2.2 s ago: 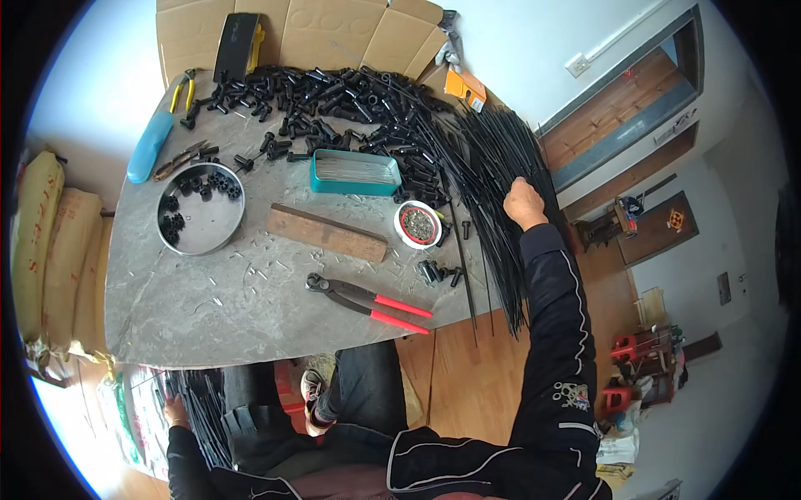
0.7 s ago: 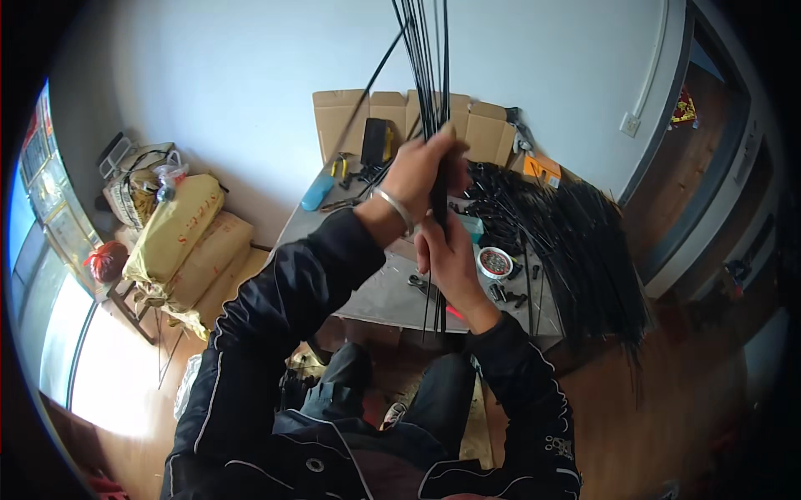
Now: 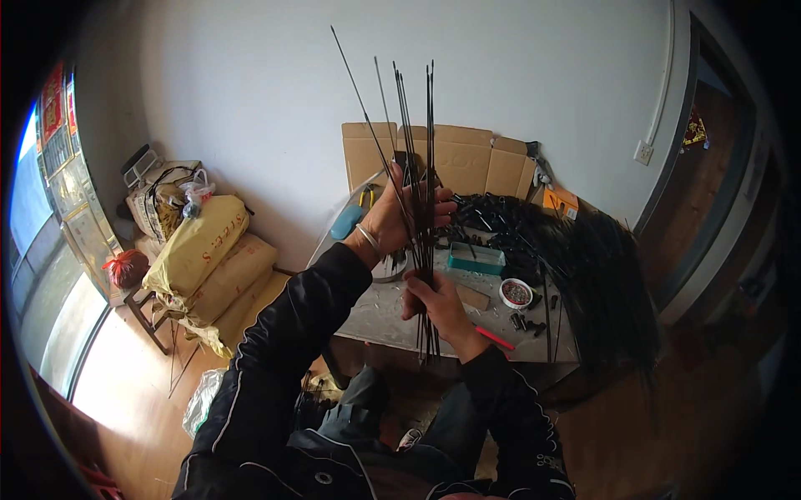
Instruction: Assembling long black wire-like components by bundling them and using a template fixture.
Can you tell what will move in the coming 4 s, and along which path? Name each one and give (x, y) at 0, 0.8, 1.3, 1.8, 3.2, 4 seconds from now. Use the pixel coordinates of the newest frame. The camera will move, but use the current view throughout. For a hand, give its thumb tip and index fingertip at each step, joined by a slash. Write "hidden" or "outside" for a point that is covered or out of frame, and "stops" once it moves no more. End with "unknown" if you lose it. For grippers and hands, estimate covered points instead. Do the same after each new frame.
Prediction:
bundle of long black rods: (422, 225) (563, 256) (595, 263) (536, 244) (483, 209) (447, 237)
single black rod: (379, 152) (456, 205) (557, 203) hidden hidden hidden
left hand: (390, 160)/(441, 184) (473, 212)/(471, 222) (563, 204)/(555, 217) (547, 200)/(553, 207) (491, 204)/(498, 199) (459, 213)/(475, 216)
right hand: (413, 276)/(405, 279) (543, 284)/(535, 281) (582, 295)/(575, 290) (520, 303)/(515, 297) (581, 246)/(580, 247) (454, 253)/(451, 269)

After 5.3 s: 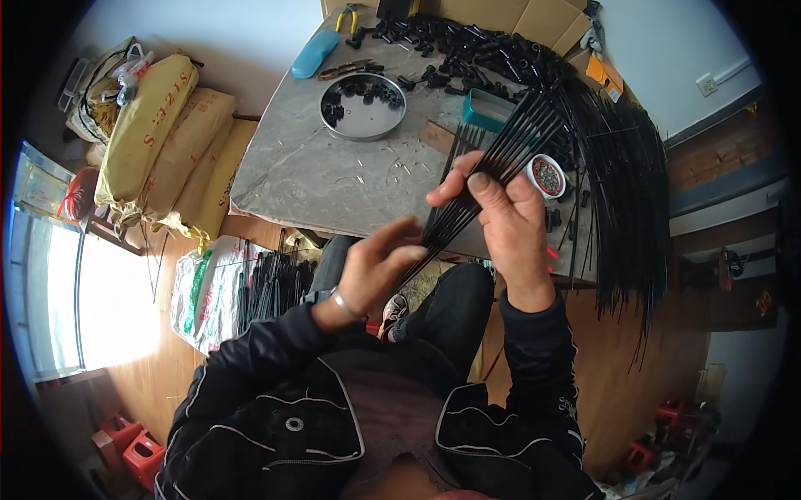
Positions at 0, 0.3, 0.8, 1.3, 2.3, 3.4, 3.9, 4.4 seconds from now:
bundle of long black rods: (482, 185) (467, 195) (477, 186) (481, 183) (492, 188) (491, 201) stops
thin metal wire: hidden hidden hidden (536, 97) (529, 193) (530, 204) hidden hidden
left hand: (418, 250)/(416, 226) (490, 211)/(504, 187) (492, 212)/(504, 197) (500, 206)/(507, 198) (505, 209)/(514, 202) (500, 232)/(512, 203) (505, 232)/(518, 197) (503, 234)/(512, 201)
right hand: (471, 177)/(453, 163) (444, 221)/(442, 201) (494, 110)/(495, 108) (544, 98)/(540, 102) (538, 193)/(554, 190) (513, 221)/(555, 215) (506, 213)/(556, 206) (505, 215)/(548, 209)

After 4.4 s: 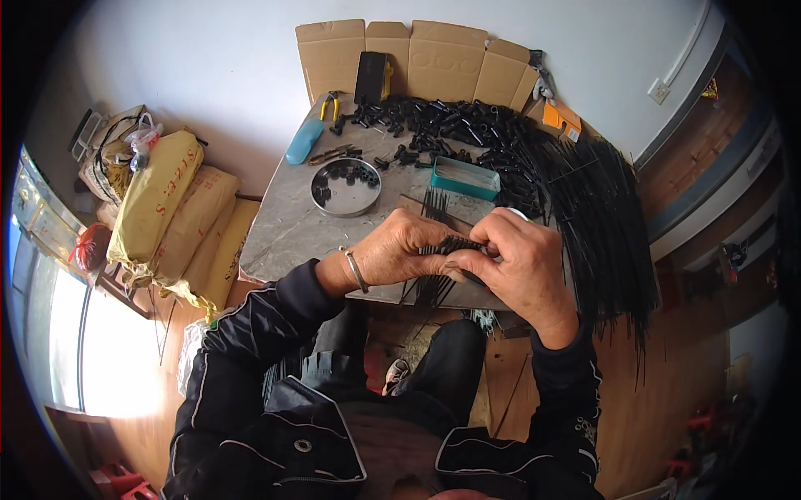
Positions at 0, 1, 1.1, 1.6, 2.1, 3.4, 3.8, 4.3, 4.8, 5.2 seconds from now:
bundle of long black rods: (442, 249) (441, 266) (442, 268) (444, 262) (421, 253) (427, 249) stops
thin metal wire: hidden hidden hidden (479, 191) (546, 280) (530, 301) (533, 321) (534, 318) (534, 310) (531, 304)
thin metal wire: hidden hidden hidden hidden hidden (463, 177) (479, 176) (459, 218) (458, 218) (464, 214)
left hand: (457, 274)/(463, 247) (439, 309)/(446, 268) (437, 311)/(446, 266) (435, 314)/(440, 253) (429, 325)/(442, 269) (422, 339)/(434, 270) stops
right hand: (452, 257)/(486, 246) (447, 211)/(463, 219) (452, 210)/(465, 215) (465, 189)/(468, 191) (466, 185)/(473, 175) (471, 177)/(474, 176) (487, 176)/(488, 174) (479, 221)/(472, 217) (478, 222)/(471, 216) (482, 209)/(478, 204)

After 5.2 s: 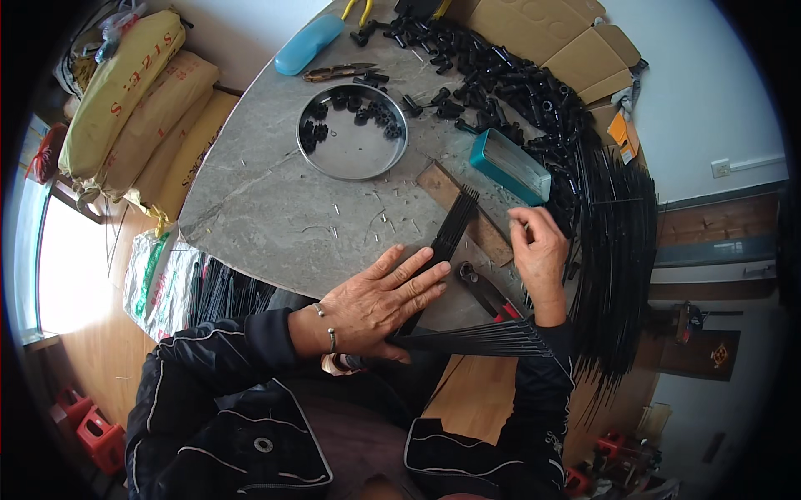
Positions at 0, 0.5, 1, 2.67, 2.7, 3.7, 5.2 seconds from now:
thin metal wire: (498, 215) (521, 174) (487, 216) (485, 214) (485, 214) (492, 213) (492, 213)
right hand: (523, 219)/(520, 211) (535, 183)/(539, 182) (510, 229)/(504, 220) (504, 226)/(502, 221) (504, 226)/(502, 221) (506, 218)/(508, 213) (510, 220)/(510, 214)

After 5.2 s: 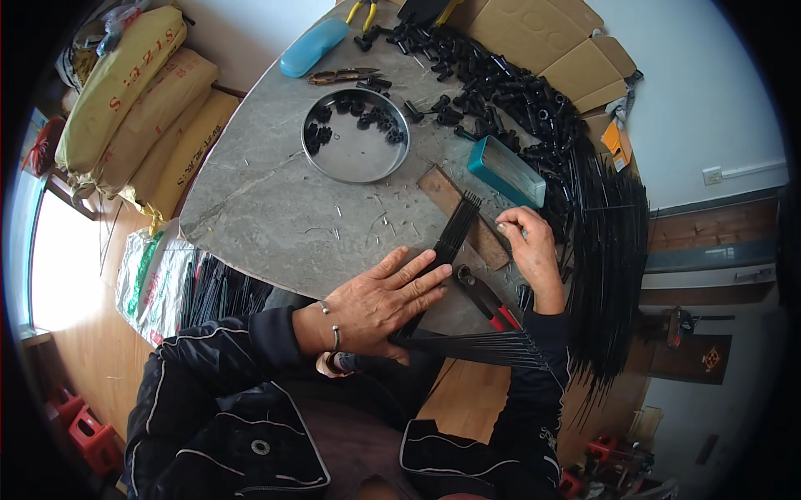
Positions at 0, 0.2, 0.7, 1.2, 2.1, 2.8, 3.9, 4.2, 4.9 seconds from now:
bundle of long black rods: (446, 250) (446, 253) (446, 258) (446, 264) hidden hidden (450, 265) stops
thin metal wire: (544, 361) (540, 365) (530, 372) (521, 379) hidden hidden (532, 373) stops
thin metal wire: (489, 217) (491, 219) (506, 176) (517, 173) (481, 218) (483, 216) (484, 215) (485, 213) (490, 224)
right hand: (507, 224)/(507, 219) (505, 223)/(506, 218) (509, 180)/(511, 174) (529, 174)/(534, 177) (495, 226)/(492, 217) (496, 223)/(493, 215) (497, 219)/(496, 213) (496, 217)/(496, 208) (511, 228)/(507, 223)

